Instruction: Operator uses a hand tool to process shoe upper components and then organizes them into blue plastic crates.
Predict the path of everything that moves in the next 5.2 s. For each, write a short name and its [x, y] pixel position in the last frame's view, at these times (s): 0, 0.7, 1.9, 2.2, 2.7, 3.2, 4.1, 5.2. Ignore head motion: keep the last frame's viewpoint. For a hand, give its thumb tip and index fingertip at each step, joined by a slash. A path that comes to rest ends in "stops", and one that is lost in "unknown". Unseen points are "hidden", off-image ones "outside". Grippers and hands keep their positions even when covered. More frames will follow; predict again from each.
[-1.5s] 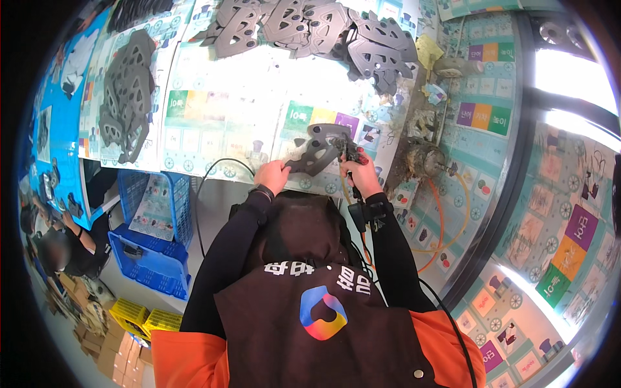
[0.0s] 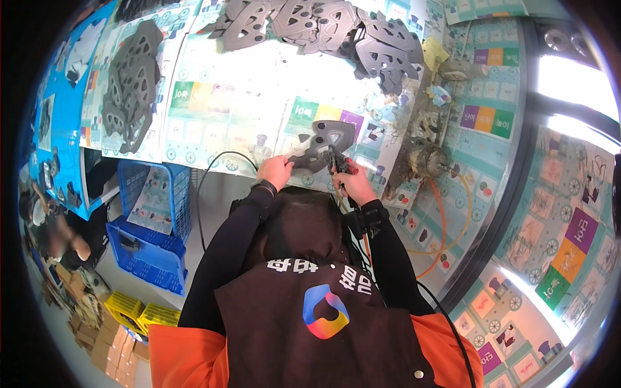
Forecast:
black and red spray gun with hose: [340, 164] [332, 168] [361, 145] [351, 131] [368, 147] [377, 145] [356, 145] [345, 144]
gray perforated shoe upper piece: [325, 145] [323, 147] [109, 134] stops
left hand: [291, 163]/[284, 167] [294, 164]/[286, 168] [145, 142]/[154, 149] [200, 222]/[207, 229] [179, 272]/[167, 275] [146, 284]/[126, 296] [138, 308]/[115, 315] [149, 361]/[143, 354]
right hand: [337, 177]/[335, 170] [331, 183]/[329, 176] [370, 163]/[370, 151] [357, 148]/[354, 132] [366, 158]/[363, 146] [373, 158]/[373, 143] [353, 160]/[352, 147] [344, 159]/[341, 144]

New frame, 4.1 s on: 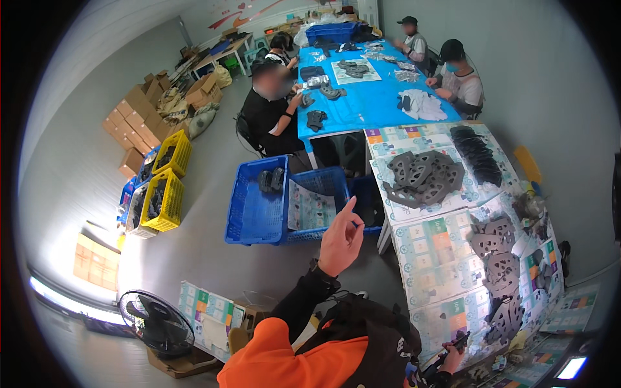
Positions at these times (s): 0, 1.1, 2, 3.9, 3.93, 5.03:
black and red spray gun with hose: [459, 342] [460, 336] [458, 333] [456, 333] [456, 333] [437, 365]
left hand: [360, 231]/[356, 203] [394, 253]/[401, 248] [348, 222]/[345, 195] [378, 230]/[385, 225] [378, 230]/[385, 225] [474, 367]/[472, 380]
right hand: [450, 347]/[455, 342] [451, 341]/[457, 334] [449, 339]/[454, 332] [448, 338]/[454, 332] [448, 338]/[454, 331] [424, 370]/[433, 365]

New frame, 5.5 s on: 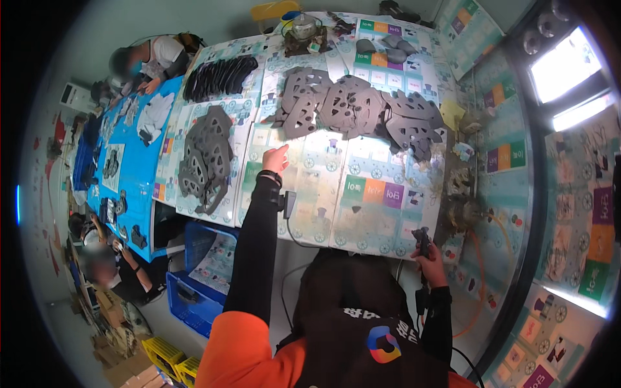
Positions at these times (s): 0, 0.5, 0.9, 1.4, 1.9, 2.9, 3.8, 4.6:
black and red spray gun with hose: [422, 242] [413, 221] [418, 204] [425, 229] [433, 232] [384, 237] [376, 234] [382, 233]
gray perforated shoe upper piece: [302, 114] [296, 119] [365, 174] [386, 238] [382, 218] [372, 214] stops
left hand: [288, 145]/[282, 148] [284, 134]/[287, 137] [379, 205]/[380, 192] [363, 223]/[360, 217] [351, 224]/[350, 216] [347, 226]/[340, 228] stops
right hand: [417, 257]/[419, 245] [408, 235]/[410, 223] [417, 210]/[418, 206] [419, 241]/[426, 222] [428, 240]/[427, 233] [383, 247]/[380, 243] [375, 245]/[374, 241] [382, 244]/[380, 241]

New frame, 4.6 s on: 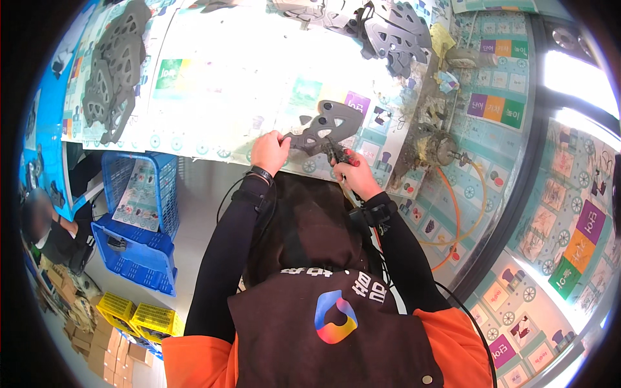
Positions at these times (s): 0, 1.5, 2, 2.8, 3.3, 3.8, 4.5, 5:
black and red spray gun with hose: [339, 154] [372, 136] [364, 134] [354, 142] [346, 145] [339, 148] [370, 144] [374, 143]
gray perforated shoe upper piece: [327, 127] [328, 128] [327, 129] [326, 128] [327, 127] [326, 128] [326, 125] [99, 86]
left hand: [288, 139]/[280, 142] [288, 140]/[279, 143] [288, 140]/[279, 144] [288, 139]/[280, 143] [289, 139]/[281, 144] [289, 140]/[281, 145] [292, 144]/[288, 143] [106, 134]/[105, 136]
right hand: [337, 169]/[334, 163] [366, 148]/[364, 144] [359, 145]/[355, 141] [352, 155]/[349, 150] [342, 159]/[338, 155] [338, 163]/[335, 158] [366, 161]/[361, 150] [381, 158]/[372, 146]

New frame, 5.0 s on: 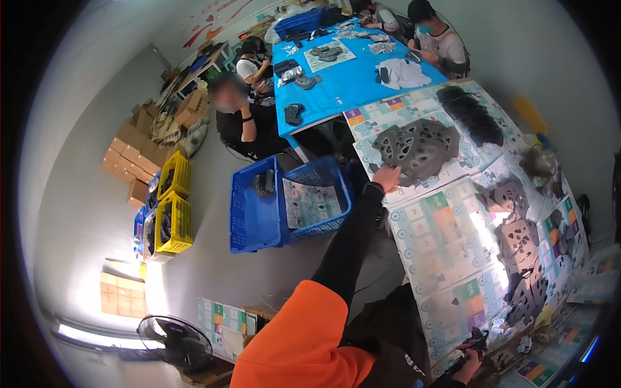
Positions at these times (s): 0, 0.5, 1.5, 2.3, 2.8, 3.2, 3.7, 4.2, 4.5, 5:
black and red spray gun with hose: [475, 342] [471, 342] [461, 352] [460, 361] [452, 359] [458, 354] [457, 353] [455, 359] [451, 366] [449, 367]
stack of gray shoe upper pieces: hidden hidden hidden hidden hidden hidden hidden [523, 217] [523, 217] [511, 207]
left hand: [403, 178]/[398, 175] [296, 287]/[293, 288] [313, 267]/[309, 268] [319, 275]/[320, 278] [332, 269]/[322, 255] [370, 222]/[373, 222] [390, 250]/[399, 246] [398, 279]/[397, 272] [435, 276]/[434, 265] [504, 200]/[493, 177]
right hand: [470, 352]/[473, 344] [463, 352]/[471, 345] [453, 355]/[457, 359] [451, 367]/[459, 365] [441, 361]/[454, 366] [442, 352]/[454, 360] [444, 351]/[455, 359] [441, 360]/[454, 363] [439, 364]/[450, 366] [436, 363]/[449, 368]

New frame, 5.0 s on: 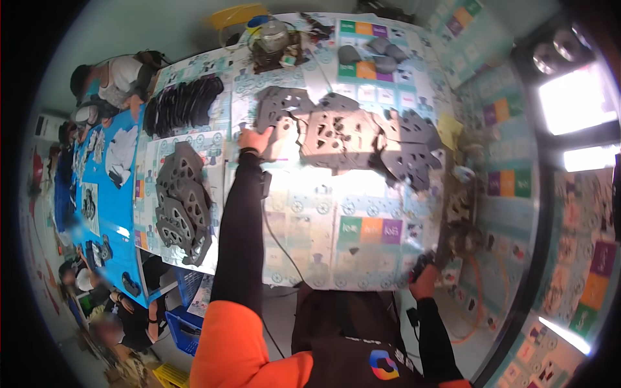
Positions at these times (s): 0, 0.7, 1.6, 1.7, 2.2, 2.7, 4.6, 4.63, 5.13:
black and red spray gun with hose: [423, 264] [423, 265] [424, 269] [423, 266] [431, 265] [418, 279] [383, 277] stops
stack of gray shoe upper pieces: [279, 128] [259, 140] [372, 149] stops
gray perforated shoe upper piece: hidden [287, 99] [277, 96] [256, 102] [345, 287] [366, 253] [375, 250] stops
left hand: [270, 130]/[240, 129] [261, 140]/[260, 132] [257, 96]/[243, 91] [241, 103]/[234, 97] [362, 268]/[367, 258] [343, 289]/[333, 283] [352, 269]/[345, 269] stops
right hand: [411, 276]/[425, 264] [411, 278]/[426, 268] [412, 280]/[426, 269] [413, 278]/[426, 267] [426, 280]/[426, 268] [420, 294]/[414, 283] [383, 287]/[384, 279] stops

